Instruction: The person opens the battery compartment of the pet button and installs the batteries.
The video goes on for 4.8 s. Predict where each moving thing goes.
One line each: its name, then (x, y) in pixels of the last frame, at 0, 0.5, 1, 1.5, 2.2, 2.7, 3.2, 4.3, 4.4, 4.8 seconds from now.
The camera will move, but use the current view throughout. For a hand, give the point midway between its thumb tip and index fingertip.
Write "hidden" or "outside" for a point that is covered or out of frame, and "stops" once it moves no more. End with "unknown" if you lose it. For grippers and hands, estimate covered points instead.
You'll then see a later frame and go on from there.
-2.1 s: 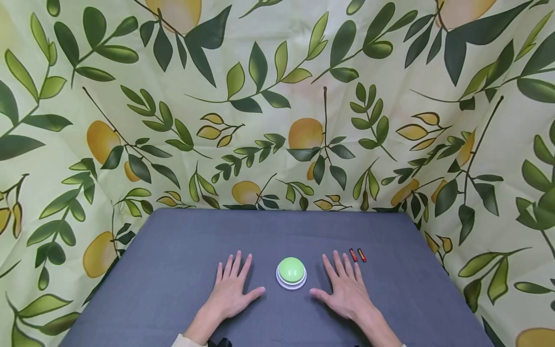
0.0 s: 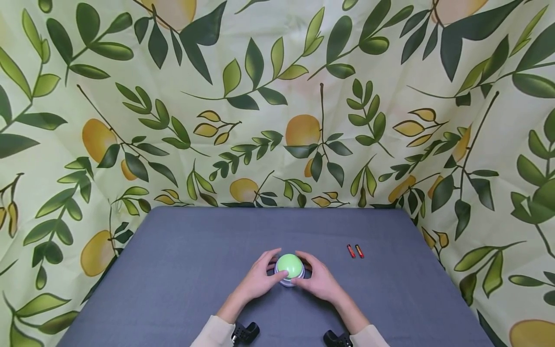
green and white pet button: (290, 269) (289, 268) (290, 268) (290, 262) (289, 254) (289, 253) (291, 253) (291, 255) stops
left hand: (286, 263) (289, 269) (290, 268) (288, 261) (285, 250) (284, 249) (284, 250) (286, 251) (287, 251) (291, 253)
right hand: (295, 269) (295, 270) (296, 269) (297, 263) (298, 257) (296, 257) (299, 254) (301, 254) stops

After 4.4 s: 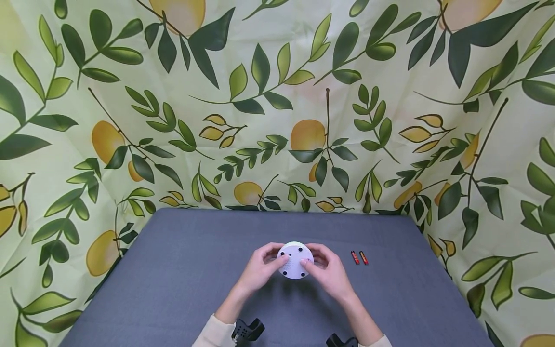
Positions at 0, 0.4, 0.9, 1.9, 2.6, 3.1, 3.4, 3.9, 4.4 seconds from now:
left hand: (291, 256) (294, 257) (300, 264) (304, 262) stops
right hand: (305, 258) (308, 258) (306, 259) (310, 257) (308, 257) (309, 258) (310, 258) (311, 254) (315, 252)

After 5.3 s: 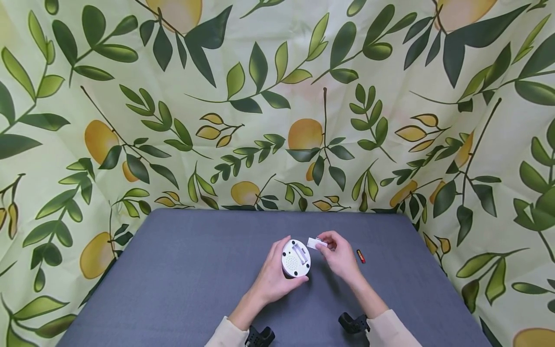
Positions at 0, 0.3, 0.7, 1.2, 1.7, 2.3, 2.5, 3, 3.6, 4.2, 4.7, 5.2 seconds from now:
right hand: (321, 244) (321, 244) (319, 248) (317, 252) (318, 253) (324, 250) (328, 249) (340, 246) (352, 247) (361, 253) (364, 257) (365, 258)

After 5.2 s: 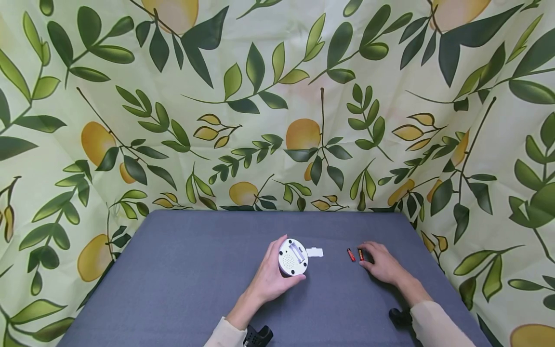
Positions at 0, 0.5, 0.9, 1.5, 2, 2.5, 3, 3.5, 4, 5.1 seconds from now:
red and black battery: (361, 254) (361, 251) (360, 249) (354, 248) (345, 247) (334, 245) (327, 242) (321, 237) (313, 237) (298, 248)
right hand: (363, 257) (364, 254) (364, 252) (357, 250) (347, 250) (337, 248) (328, 245) (321, 241) (313, 241) (298, 252)

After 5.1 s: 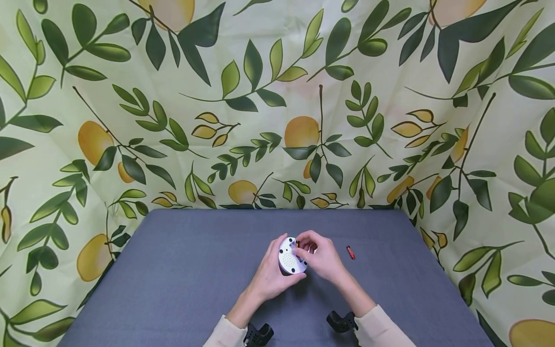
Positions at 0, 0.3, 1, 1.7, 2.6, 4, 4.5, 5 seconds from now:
right hand: (297, 249) (296, 250) (298, 248) (296, 248) (295, 247) (303, 248) (317, 245) (333, 244)

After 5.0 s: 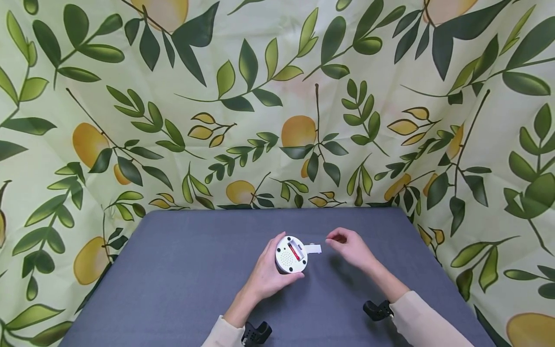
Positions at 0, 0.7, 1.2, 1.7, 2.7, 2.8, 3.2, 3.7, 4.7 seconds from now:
red and black battery: (349, 251) (349, 251) (349, 251) (349, 251) (343, 253) (341, 253) (334, 252) (322, 251) (307, 248)
right hand: (331, 242) (345, 244) (347, 248) (351, 252) (345, 255) (343, 255) (336, 254) (323, 254) (307, 252)

